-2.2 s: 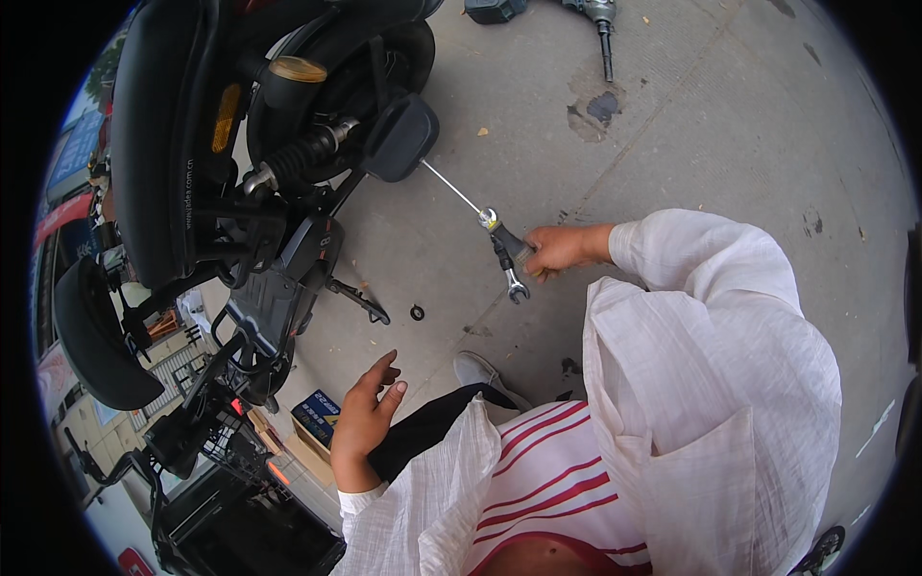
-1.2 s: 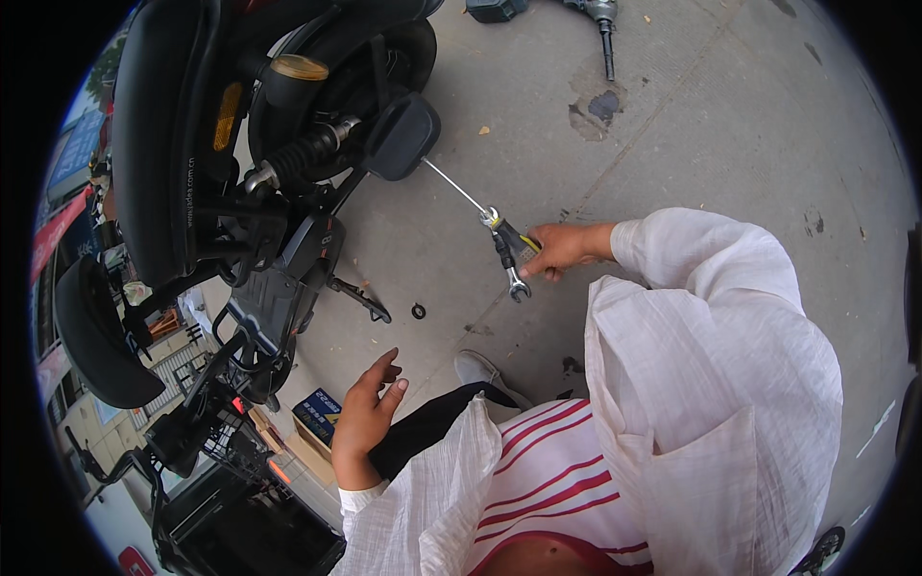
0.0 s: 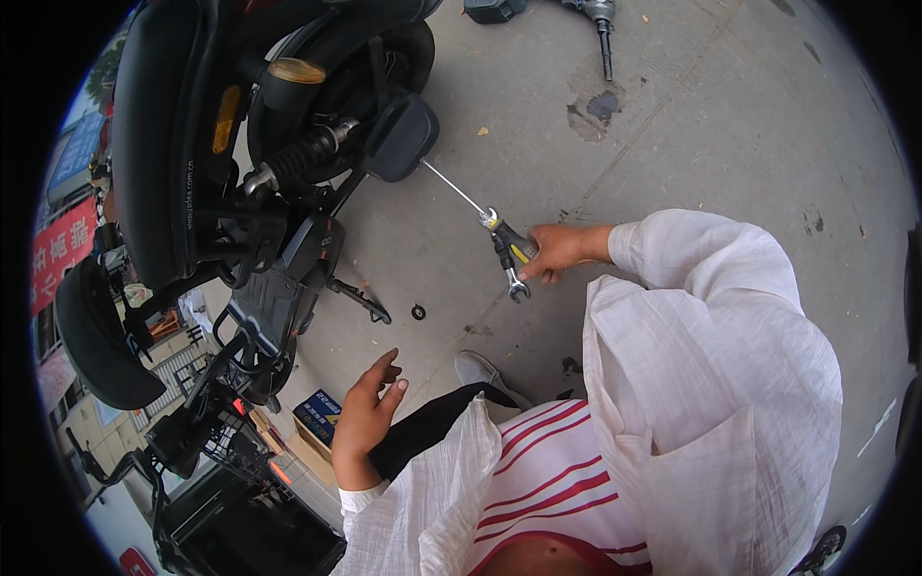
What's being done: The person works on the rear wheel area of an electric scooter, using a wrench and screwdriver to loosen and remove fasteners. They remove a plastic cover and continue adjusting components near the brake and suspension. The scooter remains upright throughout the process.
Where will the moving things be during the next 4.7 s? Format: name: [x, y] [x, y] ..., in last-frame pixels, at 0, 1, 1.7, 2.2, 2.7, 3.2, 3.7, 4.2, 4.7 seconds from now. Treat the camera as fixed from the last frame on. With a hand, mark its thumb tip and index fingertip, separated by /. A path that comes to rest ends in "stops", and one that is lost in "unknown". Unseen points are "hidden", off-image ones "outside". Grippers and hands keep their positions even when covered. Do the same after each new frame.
yellow and black screwdriver: [494, 223] [498, 223] [502, 218] [504, 217] [504, 217] [503, 219] [513, 235] [541, 244] [584, 262]
right hand: [520, 274]/[531, 265] [520, 274]/[528, 266] [517, 275]/[529, 266] [520, 270]/[529, 264] [523, 269]/[528, 262] [520, 274]/[531, 260] [547, 285]/[550, 280] [590, 272]/[589, 265] [627, 262]/[621, 250]

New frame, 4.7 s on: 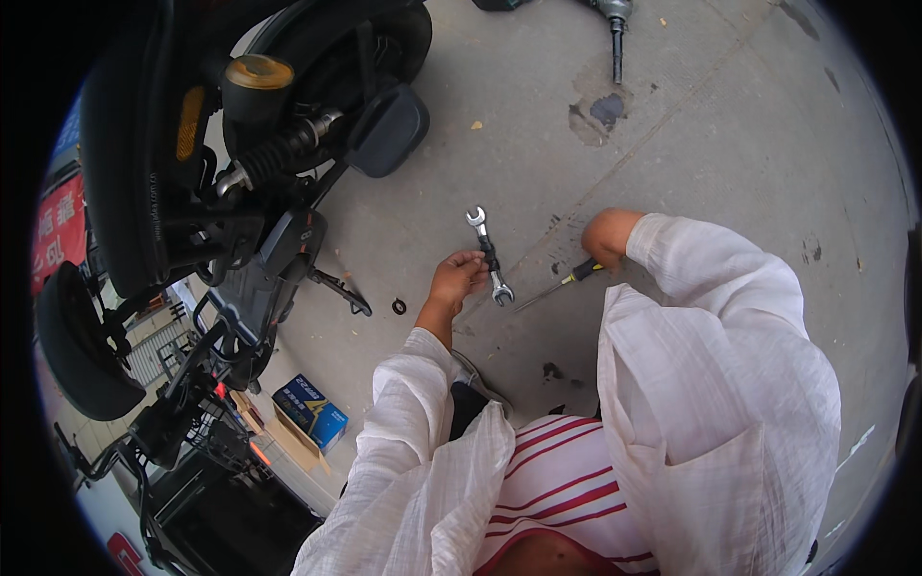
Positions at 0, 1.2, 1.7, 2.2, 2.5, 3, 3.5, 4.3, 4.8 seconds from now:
yellow and black screwdriver: [572, 276] [575, 327] stops
black plastic cover: [389, 131] [384, 133] [398, 143] [525, 230] [551, 233] stops
blue cordless impact wrench: [605, 6] [605, 6] [605, 6] [605, 6] [605, 6] [605, 6] outside [545, 40] [546, 46]
left hand: [478, 258]/[481, 254] [374, 161]/[345, 157] [392, 173]/[361, 170] [498, 257]/[489, 248] [460, 221]/[452, 214] [464, 257]/[463, 254] [444, 269]/[447, 263] [456, 285]/[461, 279] [327, 405]/[341, 385]
right hand: [616, 272]/[610, 258] [403, 126]/[399, 81] [411, 128]/[409, 91] [532, 214]/[535, 191] [558, 217]/[552, 189] [565, 178]/[565, 158] [623, 55]/[614, 47] [539, 87]/[529, 82] [566, 57]/[558, 56]

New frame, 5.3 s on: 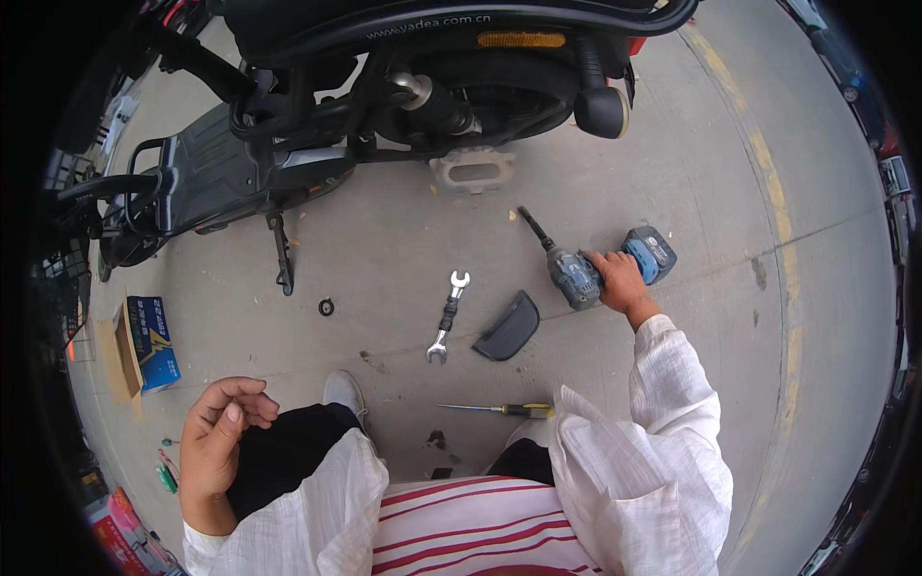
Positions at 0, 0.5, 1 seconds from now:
blue cordless impact wrench: [602, 269] [462, 347] [346, 330]
left hand: [235, 405]/[257, 387] [294, 448]/[324, 428] [277, 516]/[293, 491]
right hand: [603, 279]/[588, 257] [556, 312]/[551, 317] [473, 274]/[470, 279]

